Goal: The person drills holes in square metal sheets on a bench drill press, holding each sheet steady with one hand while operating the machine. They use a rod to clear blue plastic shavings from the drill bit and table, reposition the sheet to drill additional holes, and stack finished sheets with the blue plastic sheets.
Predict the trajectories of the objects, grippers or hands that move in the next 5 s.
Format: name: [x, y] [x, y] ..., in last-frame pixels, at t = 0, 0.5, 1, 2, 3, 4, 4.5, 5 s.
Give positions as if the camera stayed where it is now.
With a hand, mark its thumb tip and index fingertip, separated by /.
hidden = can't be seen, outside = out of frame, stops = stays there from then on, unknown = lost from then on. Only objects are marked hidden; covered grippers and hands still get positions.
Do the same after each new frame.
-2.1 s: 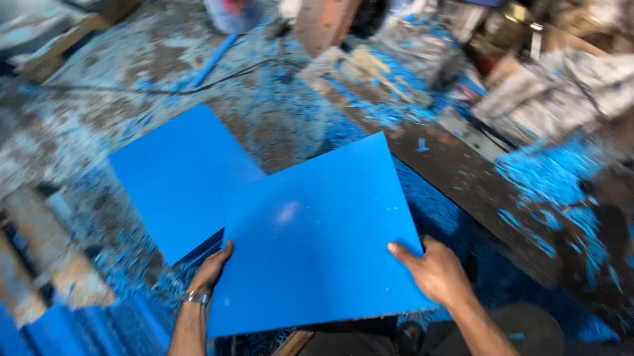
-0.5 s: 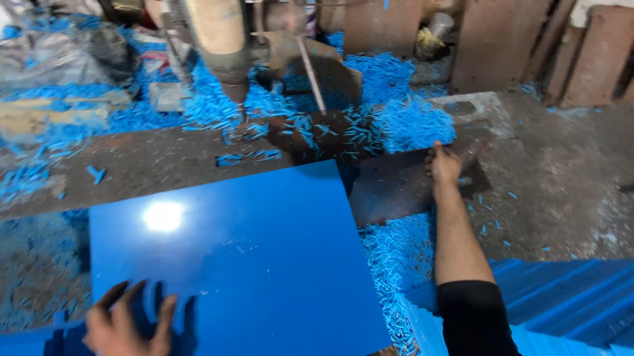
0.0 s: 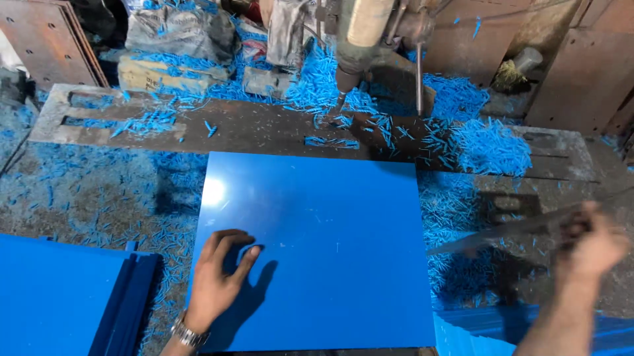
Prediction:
brown metal sheet with four corner holes: [525, 225] [488, 227] [450, 228] [305, 252] [303, 254] [269, 217] [275, 214] [279, 214]
drill press feed handle: [420, 44] [420, 44] [420, 44] [420, 44] [420, 44] [420, 44] [420, 44] [433, 27]
left hand: [258, 253]/[251, 241] [441, 257]/[441, 269] [262, 253]/[275, 256] [177, 267]/[186, 279] [199, 249]/[180, 252] [172, 236]/[170, 250] [176, 203]/[136, 198] [322, 143]/[294, 113]

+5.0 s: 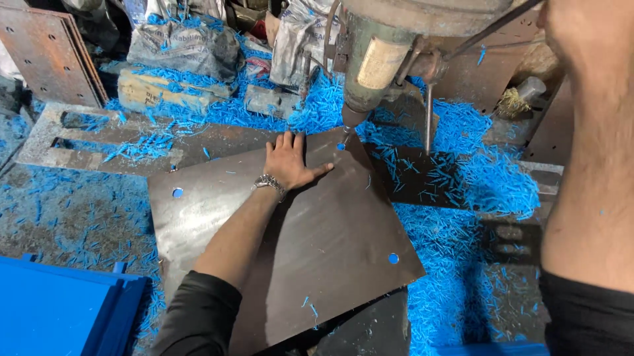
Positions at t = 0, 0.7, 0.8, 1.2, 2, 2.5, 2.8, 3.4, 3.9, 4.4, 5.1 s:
drill press feed handle: [451, 57] [456, 81] [453, 80] [447, 80] [445, 88] [442, 88] [441, 89] [441, 88] [437, 87] [431, 90] [430, 88]
right hand: outside [508, 115]/[522, 107] [492, 103]/[528, 112] [473, 108]/[468, 122] [456, 132]/[452, 114] [451, 132]/[444, 117] [450, 134]/[445, 113] [442, 133]/[442, 113] [433, 137]/[437, 115] [427, 137]/[431, 113] [421, 133]/[427, 114]

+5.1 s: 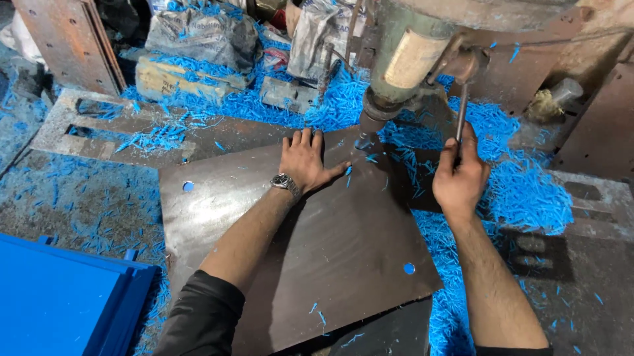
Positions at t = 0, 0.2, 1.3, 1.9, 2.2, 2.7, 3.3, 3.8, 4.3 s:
drill press feed handle: [465, 93] [463, 93] [456, 96] [457, 97] [456, 97] [455, 97] [452, 93] [450, 97] [451, 92]
right hand: [451, 142]/[460, 121] [451, 142]/[455, 124] [424, 142]/[422, 153] [428, 135]/[416, 158] [428, 132]/[418, 152] [431, 121]/[423, 138] [432, 111]/[425, 120] [427, 114]/[437, 113] [449, 92]/[438, 93]

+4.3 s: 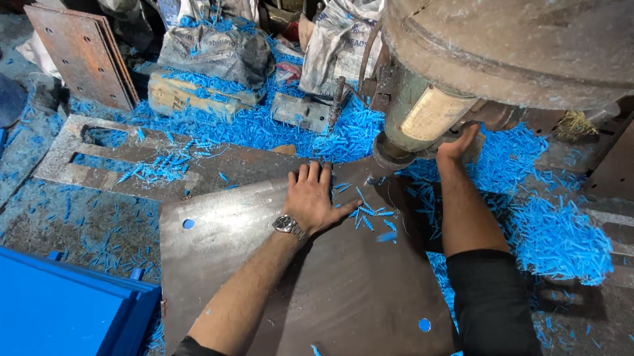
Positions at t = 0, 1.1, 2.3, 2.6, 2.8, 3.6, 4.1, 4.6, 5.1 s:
brown metal sheet with four corner holes: [300, 281] [300, 283] [301, 286] [302, 282] [304, 284] [297, 300] [287, 315] outside [303, 331]
drill press feed handle: [475, 119] [484, 115] [476, 118] [483, 116] [486, 119] [529, 159] [502, 124] stops
left hand: [357, 204]/[328, 165] [359, 204]/[329, 165] [360, 206]/[330, 168] [360, 205]/[330, 166] [363, 205]/[332, 165] [365, 218]/[330, 172] [368, 247]/[341, 201] outside/[293, 314] outside
right hand: [473, 119]/[461, 119] [514, 113]/[506, 105] [450, 118]/[450, 112] [464, 111]/[454, 99] [469, 112]/[457, 102] [565, 269]/[557, 296] [407, 295]/[408, 289] [378, 298]/[379, 273] [422, 246]/[433, 234]

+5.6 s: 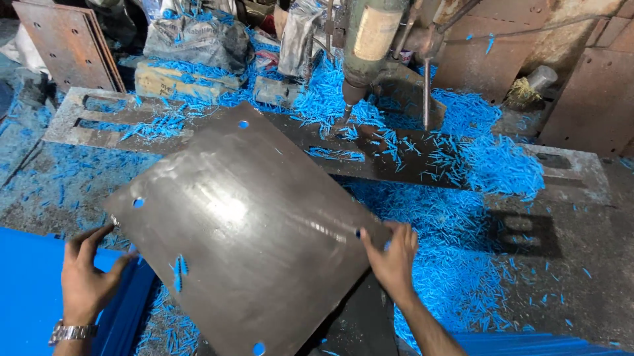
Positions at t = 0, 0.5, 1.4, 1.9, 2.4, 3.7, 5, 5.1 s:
brown metal sheet with four corner holes: [248, 227] [270, 251] [299, 217] [298, 214] [298, 221] [296, 224] [292, 211] [291, 211]
drill press feed handle: [429, 55] [429, 55] [429, 55] [429, 55] [441, 48] [448, 58] hidden hidden
left hand: [133, 258]/[110, 227] [178, 238]/[170, 227] [221, 193]/[212, 181] [233, 174]/[202, 153] [330, 141]/[302, 112] [330, 144]/[304, 115] [328, 136]/[302, 105] [328, 136]/[301, 105]
right hand: [362, 235]/[386, 228] [376, 335]/[391, 327] [392, 327]/[418, 300] [407, 316]/[425, 276] outside [500, 73]/[500, 82] [477, 75]/[498, 96] [475, 74]/[496, 94]

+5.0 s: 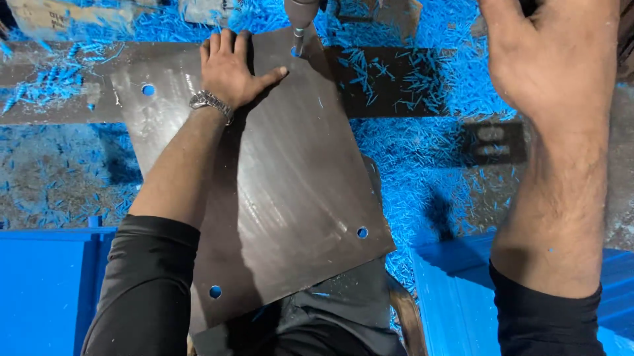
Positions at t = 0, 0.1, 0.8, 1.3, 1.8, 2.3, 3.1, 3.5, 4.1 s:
brown metal sheet with four corner holes: [256, 170] [255, 170] [256, 174] [262, 184] stops
left hand: [284, 72]/[243, 30] [284, 72]/[242, 30] [283, 67]/[239, 36] [283, 72]/[242, 41] [284, 75]/[243, 43] [283, 75]/[242, 42] [284, 77]/[244, 42] stops
right hand: outside/[515, 5] outside/[513, 3] outside [477, 26]/[491, 22] [439, 48]/[460, 68] [433, 57]/[445, 70] [424, 65]/[434, 77] [416, 68]/[423, 80] [409, 68]/[411, 80]

